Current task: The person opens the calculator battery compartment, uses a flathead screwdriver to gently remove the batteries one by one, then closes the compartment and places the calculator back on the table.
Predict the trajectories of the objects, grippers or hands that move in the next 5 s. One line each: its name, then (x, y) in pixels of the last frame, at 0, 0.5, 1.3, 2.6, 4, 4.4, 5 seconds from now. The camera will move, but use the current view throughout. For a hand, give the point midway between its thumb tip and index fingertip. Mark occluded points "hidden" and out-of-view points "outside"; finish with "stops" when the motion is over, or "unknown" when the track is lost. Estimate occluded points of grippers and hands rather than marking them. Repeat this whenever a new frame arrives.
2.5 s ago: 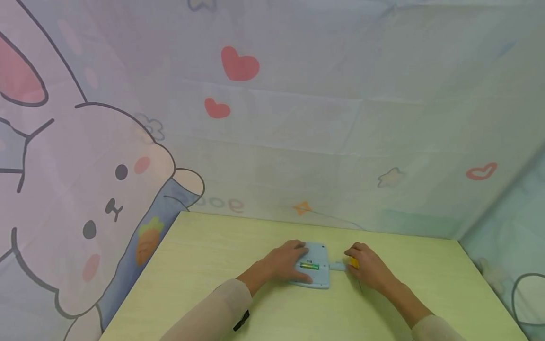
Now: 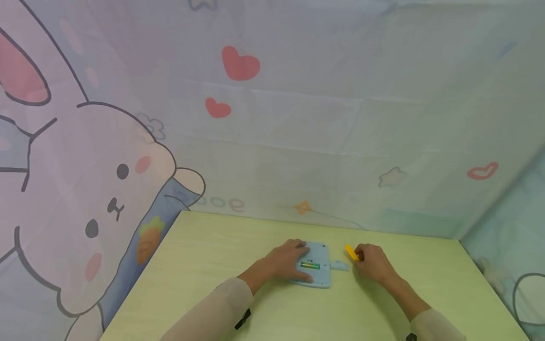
yellow-handled screwdriver: (353, 255) (349, 252) (346, 250) (338, 248) (329, 243) (327, 242) (325, 240)
right hand: (348, 253) (344, 252) (340, 248) (332, 247) (321, 240) (320, 239) (318, 236)

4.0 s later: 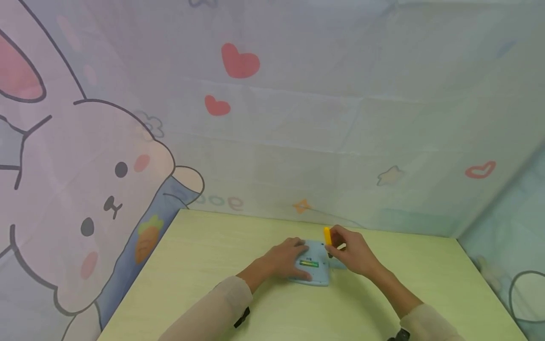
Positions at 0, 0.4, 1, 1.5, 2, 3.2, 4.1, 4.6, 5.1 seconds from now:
yellow-handled screwdriver: (329, 242) (327, 241) (325, 240) (324, 239) (322, 237) (330, 241) (327, 242) (333, 241) (340, 241)

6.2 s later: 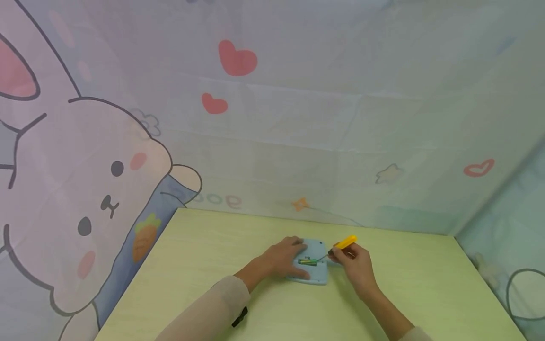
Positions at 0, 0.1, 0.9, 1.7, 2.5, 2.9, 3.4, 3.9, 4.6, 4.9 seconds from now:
yellow-handled screwdriver: (341, 246) (340, 246) (337, 243) (339, 237) (344, 233) (348, 232) (351, 233) (354, 240) (354, 246) (355, 248)
right hand: (328, 243) (327, 243) (325, 238) (329, 232) (335, 229) (340, 228) (343, 230) (347, 236) (347, 242) (348, 244)

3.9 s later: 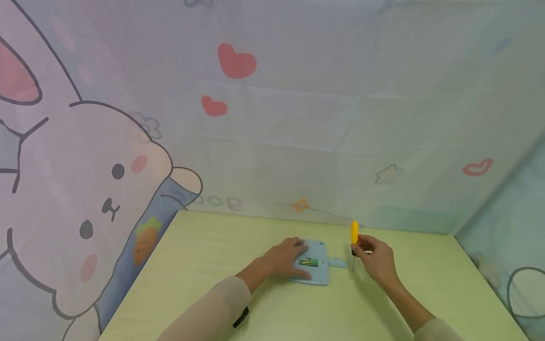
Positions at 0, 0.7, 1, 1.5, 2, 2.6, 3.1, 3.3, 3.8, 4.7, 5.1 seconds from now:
yellow-handled screwdriver: (354, 241) (352, 245) (353, 248) (356, 250) (355, 254) (354, 252) (353, 254) (353, 254) (354, 254) (355, 255) (354, 250)
right hand: (347, 237) (347, 243) (348, 244) (350, 248) (350, 252) stops

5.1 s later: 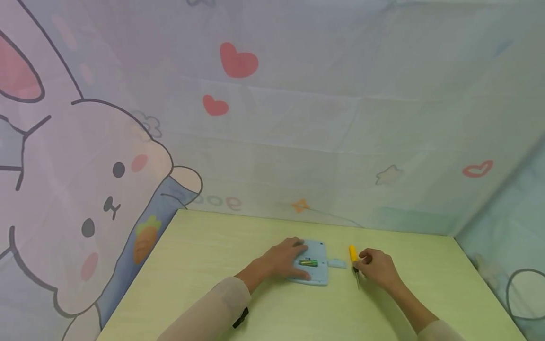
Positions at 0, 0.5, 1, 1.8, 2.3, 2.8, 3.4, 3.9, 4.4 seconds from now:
right hand: (349, 256) (340, 252) (332, 252) (324, 257) (321, 258) (318, 256) (311, 259) stops

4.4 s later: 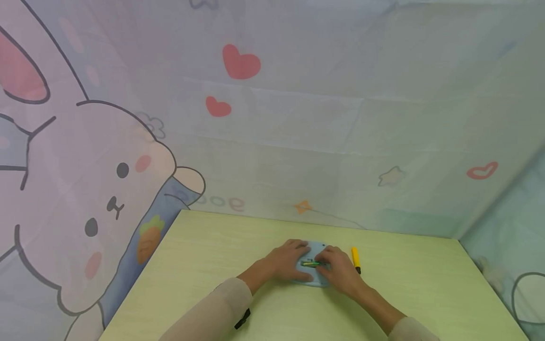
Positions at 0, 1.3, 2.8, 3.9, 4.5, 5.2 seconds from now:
green battery: (311, 263) (311, 263) (322, 261) (330, 262) (334, 265) (338, 268)
right hand: (311, 259) (312, 258) (320, 251) (325, 251) (328, 251) (332, 254)

